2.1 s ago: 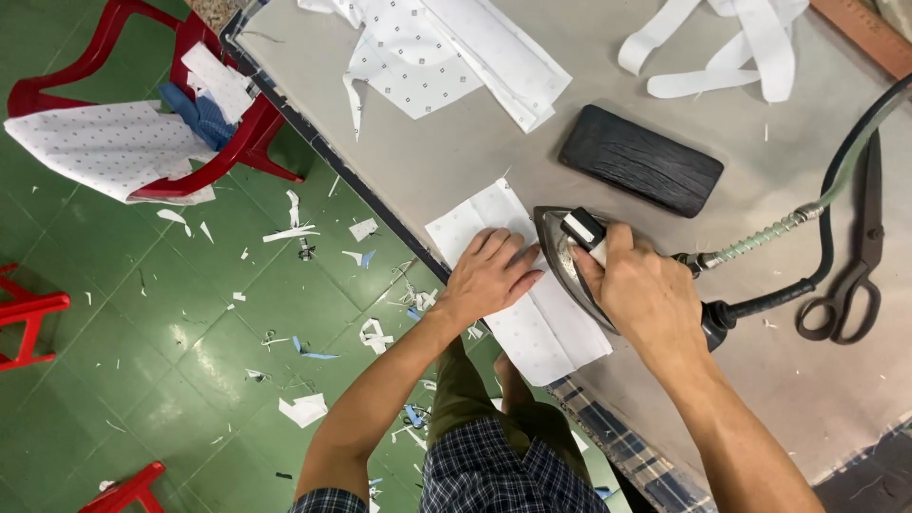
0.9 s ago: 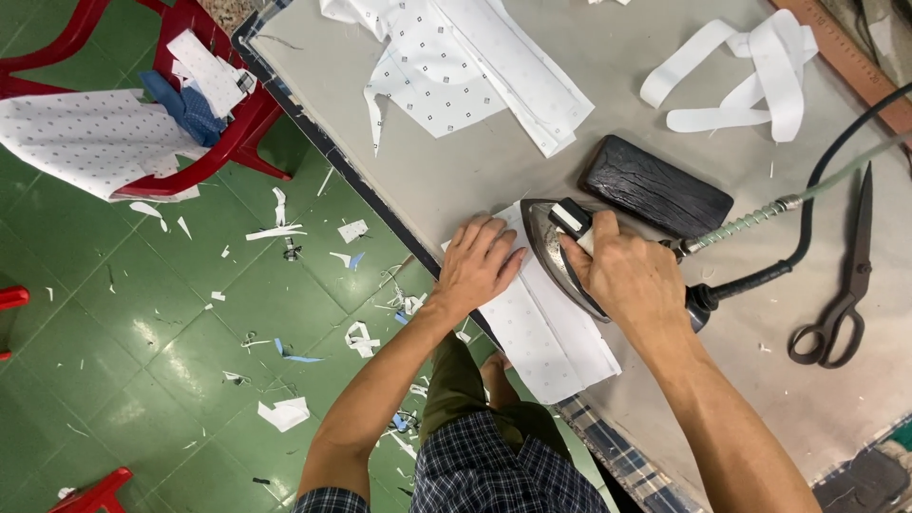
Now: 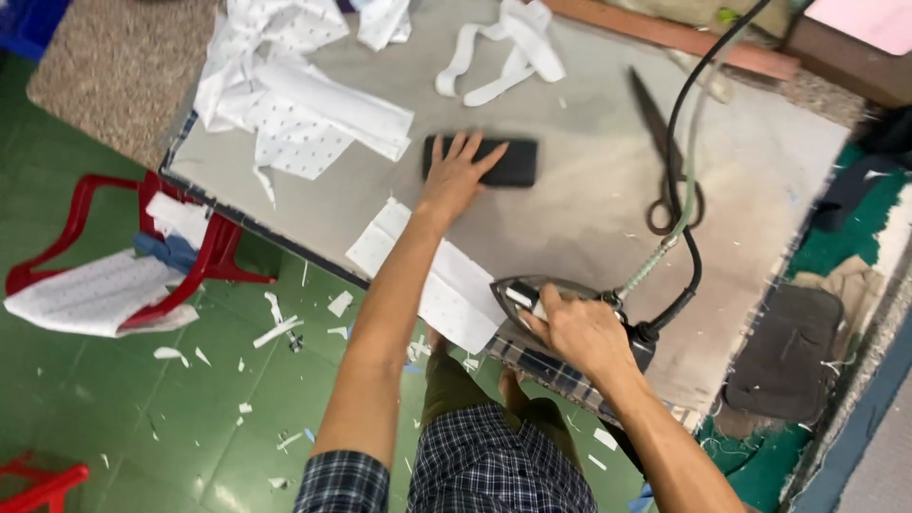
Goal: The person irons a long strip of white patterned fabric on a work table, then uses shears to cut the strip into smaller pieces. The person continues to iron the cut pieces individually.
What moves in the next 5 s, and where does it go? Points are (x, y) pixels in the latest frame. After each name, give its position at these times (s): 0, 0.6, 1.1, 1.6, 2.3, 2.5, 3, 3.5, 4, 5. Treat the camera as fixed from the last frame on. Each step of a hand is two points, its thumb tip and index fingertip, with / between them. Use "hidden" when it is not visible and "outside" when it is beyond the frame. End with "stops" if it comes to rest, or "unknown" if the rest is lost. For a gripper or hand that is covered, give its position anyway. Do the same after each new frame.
steam iron: (563, 319) (651, 360) (651, 358) stops
black rectangular block: (482, 161) (493, 281) (560, 190) stops
large tailor's shears: (667, 160) (667, 160) (667, 160) (662, 144) (458, 338) (412, 356) (395, 336) (560, 256) (681, 154) (675, 159)
white patterned fabric piece: (435, 279) (435, 279) (431, 278) (493, 232) (364, 199) (364, 202) (367, 204) (367, 204) (374, 227) (452, 270)
left hand: (480, 186)/(507, 145) (473, 301)/(514, 275) (486, 285)/(492, 259) (471, 211)/(464, 206) (367, 258)/(354, 211) (393, 277)/(400, 234) (392, 278)/(403, 236) (371, 237)/(374, 206) (375, 232)/(368, 225) (477, 294)/(479, 253)
right hand: (524, 320)/(549, 311) (630, 345)/(663, 348) (649, 315)/(671, 304) (664, 203)/(676, 182) (447, 383)/(463, 377) (400, 397)/(427, 400) (380, 371)/(381, 374) (525, 283)/(523, 303) (665, 202)/(688, 187) (687, 413)/(709, 353)

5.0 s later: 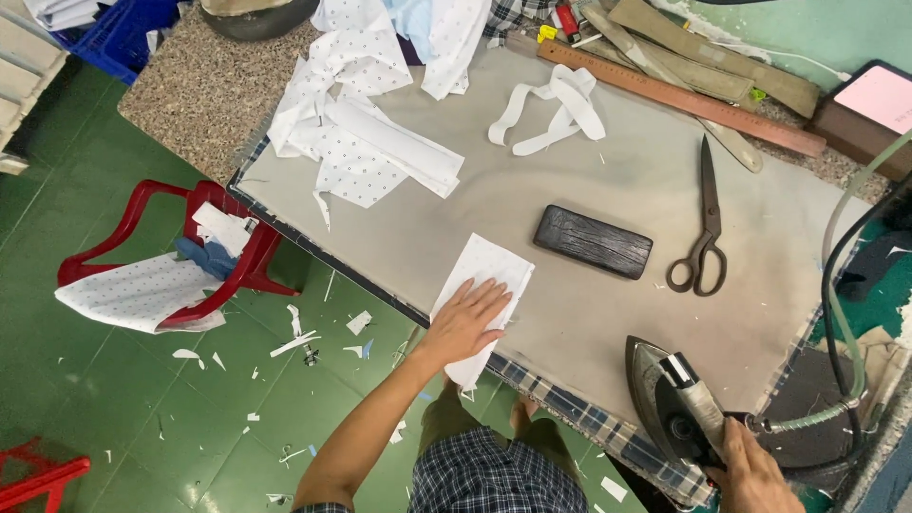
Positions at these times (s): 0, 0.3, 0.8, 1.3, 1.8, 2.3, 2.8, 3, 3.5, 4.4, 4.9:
steam iron: (684, 406) (670, 398) (514, 291) (520, 294) (514, 278) (513, 274) (514, 272) (512, 259) (508, 249) (527, 302) (665, 348)
black rectangular block: (593, 241) (593, 241) (593, 241) (602, 248) (499, 173) (391, 226) (393, 222) (392, 219) (391, 219) (460, 221) (505, 273)
white patterned fabric piece: (482, 306) (465, 306) stops
left hand: (505, 333)/(511, 294) (481, 307)/(474, 267) (477, 250)/(488, 224) (571, 271)/(611, 231) (481, 198)/(502, 154) (386, 260)/(389, 217) (401, 244)/(392, 213) (401, 241)/(392, 210) (398, 242)/(390, 211) (461, 248)/(476, 214) (491, 280)/(531, 291)
right hand: (703, 475)/(729, 417) (669, 399)/(685, 392) (514, 271)/(544, 269) (510, 272)/(538, 281) (505, 257)/(537, 265) (505, 247)/(536, 257) (503, 249)/(533, 264) (503, 239)/(533, 251) (503, 220)/(532, 234) (502, 290)/(533, 291) (658, 324)/(694, 328)

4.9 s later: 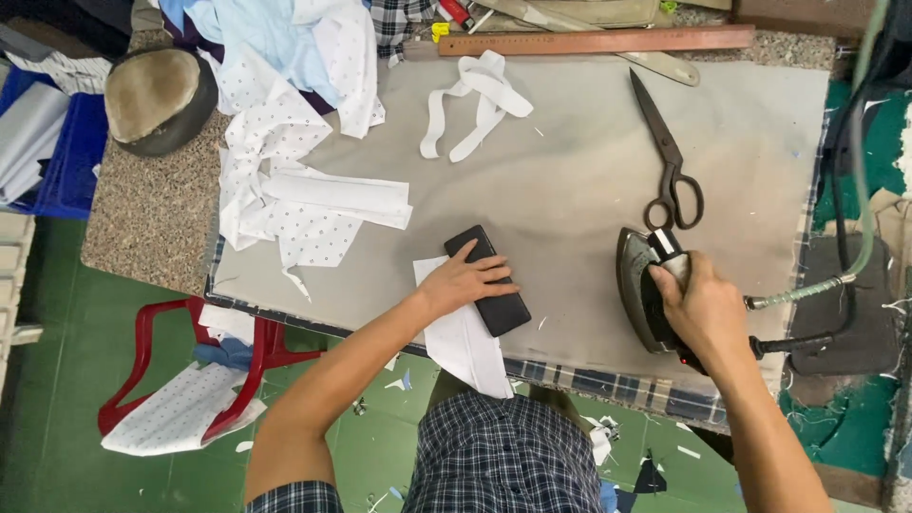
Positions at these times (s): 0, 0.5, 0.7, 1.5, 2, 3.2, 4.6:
steam iron: (667, 295) (658, 299) (652, 297) (620, 248) (596, 278) (593, 261) (599, 258)
black rectangular block: (487, 279) (479, 247) (487, 245) (553, 159) stops
white patterned fabric piece: (462, 333) (462, 333) (462, 333) (464, 325) (466, 267) (367, 144) (367, 144)
white patterned fabric piece: (339, 197) (339, 197) (339, 197) (339, 197) (339, 197) (458, 294) (437, 308)
left hand: (478, 290)/(518, 287) (459, 251)/(507, 249) (467, 248)/(518, 253) (478, 320)/(498, 295) (445, 230)/(452, 219) (512, 350)/(507, 340) (469, 324)/(465, 293)
right hand: (650, 276)/(688, 263) (650, 306)/(693, 271) (637, 278)/(677, 280) (617, 227)/(650, 225) (590, 253)/(623, 254) (589, 232)/(619, 234) (545, 304)/(554, 292)

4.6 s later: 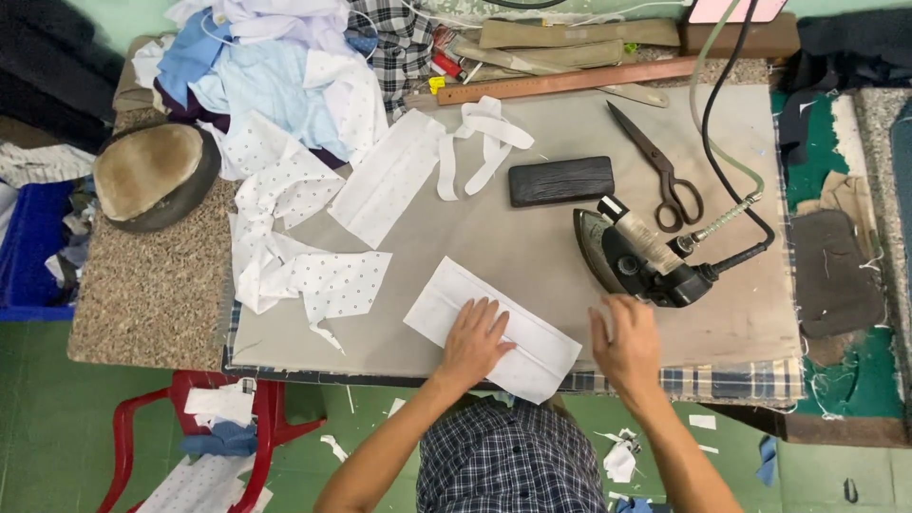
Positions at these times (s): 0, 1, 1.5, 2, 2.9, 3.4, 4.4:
steam iron: (636, 256) (554, 311) (488, 297) (642, 310) (678, 297) (672, 308) (683, 283)
white patterned fabric piece: (493, 329) (496, 348) (496, 348) (516, 331) stops
left hand: (518, 343)/(508, 313) (433, 333)/(404, 305) (412, 329)/(382, 309) (590, 350)/(553, 313) (557, 348)/(584, 320) (594, 356)/(588, 316) (591, 362)/(571, 331)
right hand: (591, 308)/(599, 295) (533, 309)/(556, 293) (464, 293)/(476, 268) (628, 313)/(647, 294) (657, 287)/(685, 273) (655, 299)/(678, 276) (632, 292)/(630, 277)

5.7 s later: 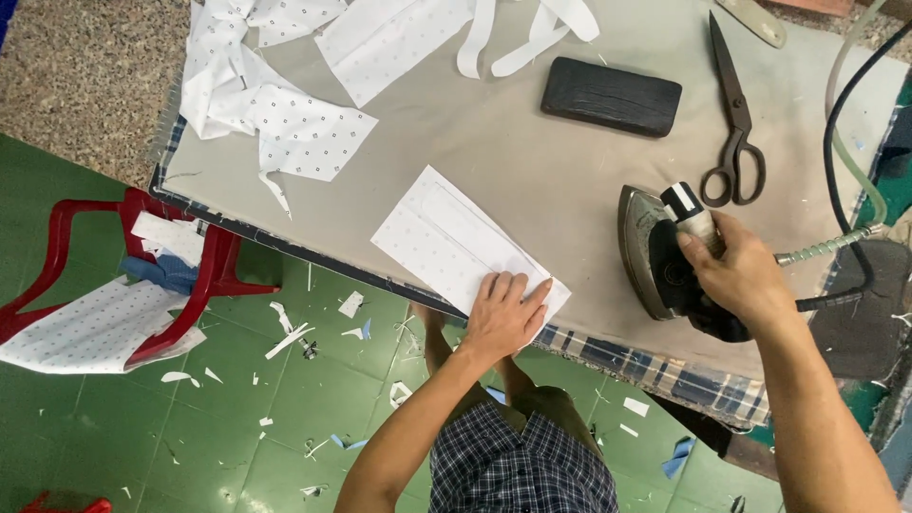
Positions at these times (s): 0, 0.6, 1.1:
steam iron: (681, 261) (613, 280) (618, 292)
left hand: (546, 308)/(548, 279) (548, 303)/(552, 280) (520, 255)/(534, 233)
right hand: (685, 237)/(698, 219) (584, 262)/(611, 257) (581, 301)/(615, 270)

